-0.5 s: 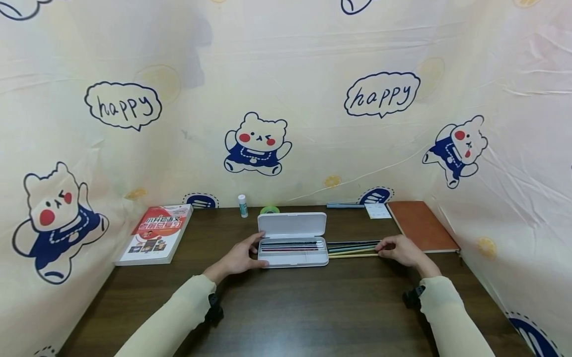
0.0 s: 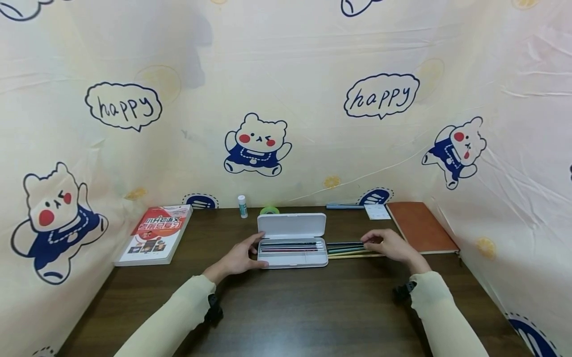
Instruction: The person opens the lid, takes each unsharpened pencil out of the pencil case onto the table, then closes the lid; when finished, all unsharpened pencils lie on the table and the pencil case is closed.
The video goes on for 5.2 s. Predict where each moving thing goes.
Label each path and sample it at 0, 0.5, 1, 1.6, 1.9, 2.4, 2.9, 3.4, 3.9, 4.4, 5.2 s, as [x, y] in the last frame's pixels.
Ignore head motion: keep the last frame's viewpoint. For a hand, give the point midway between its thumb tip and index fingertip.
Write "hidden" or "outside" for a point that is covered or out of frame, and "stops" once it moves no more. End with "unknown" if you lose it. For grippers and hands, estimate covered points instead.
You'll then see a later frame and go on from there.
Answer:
red pencil: [289, 250] [289, 250] [289, 250] [289, 250] [289, 250] [289, 251] [290, 250] [300, 246] [326, 246] [351, 253] [356, 260]
right hand: [354, 244] [330, 242] [309, 249] [305, 253] [305, 253] [305, 253] [306, 251] [318, 246] [343, 247] [366, 251] [370, 257]

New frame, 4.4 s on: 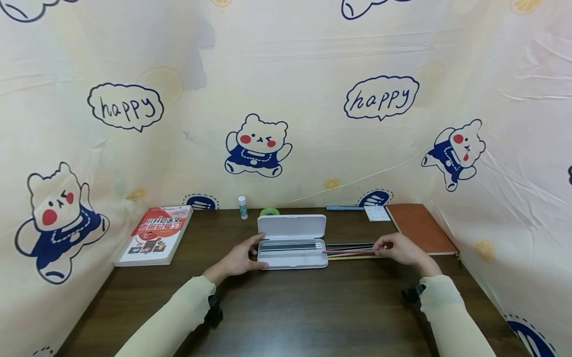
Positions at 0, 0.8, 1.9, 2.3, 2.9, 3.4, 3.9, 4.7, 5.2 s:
dark navy pencil: [289, 249] [289, 249] [289, 249] [289, 249] [288, 251] [289, 252] [289, 251] [317, 245] [344, 248]
right hand: [366, 252] [369, 258] [334, 245] [315, 249] [305, 253] [305, 253] [306, 252] [335, 246] [362, 249]

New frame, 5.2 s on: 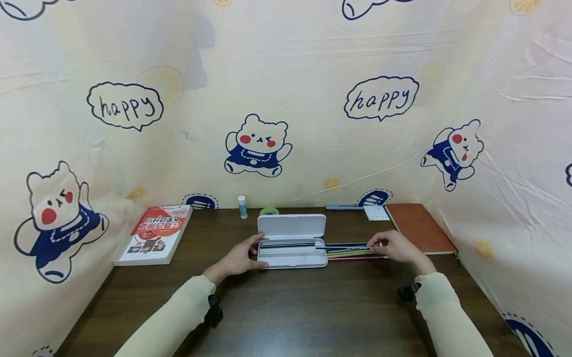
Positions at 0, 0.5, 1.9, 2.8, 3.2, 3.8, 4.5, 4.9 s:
dark navy pencil: [344, 248] [357, 261] [365, 261] stops
right hand: [362, 249] [374, 259] [356, 247] [308, 249] [303, 254] [304, 254] [305, 252] [314, 246]

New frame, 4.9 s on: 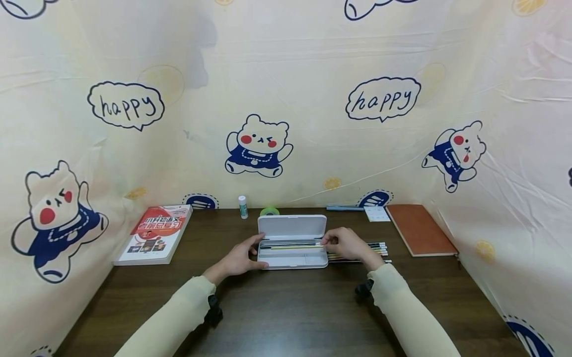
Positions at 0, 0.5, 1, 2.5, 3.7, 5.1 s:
pale yellow pencil: [298, 246] [324, 245] [347, 250] [358, 262] stops
right hand: [315, 247] [340, 246] [363, 252] [361, 253] [308, 246] [305, 255]

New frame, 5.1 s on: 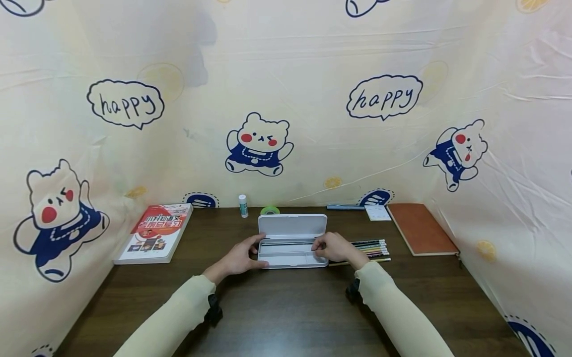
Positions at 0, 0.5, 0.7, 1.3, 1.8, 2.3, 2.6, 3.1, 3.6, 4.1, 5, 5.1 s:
dark green pencil: [289, 245] [290, 251] [294, 249] [315, 248] [342, 250] [357, 259] [360, 262] [362, 262] [357, 265] stops
right hand: [305, 254] [306, 252] [309, 249] [331, 248] [358, 251] [371, 261] [373, 263] [373, 261] [360, 249] [335, 243] [306, 247] [306, 247]

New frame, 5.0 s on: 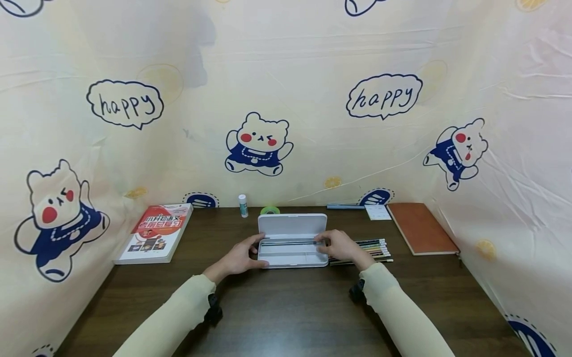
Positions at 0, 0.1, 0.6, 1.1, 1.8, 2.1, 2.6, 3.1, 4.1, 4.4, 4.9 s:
dark green pencil: [289, 244] [289, 244] [289, 247] [289, 252] [294, 251] [300, 247] [321, 246] [344, 251] [360, 266] stops
right hand: [306, 246] [306, 247] [305, 250] [306, 254] [308, 251] [315, 248] [336, 246] [360, 253] [374, 263] [371, 260] [356, 245]

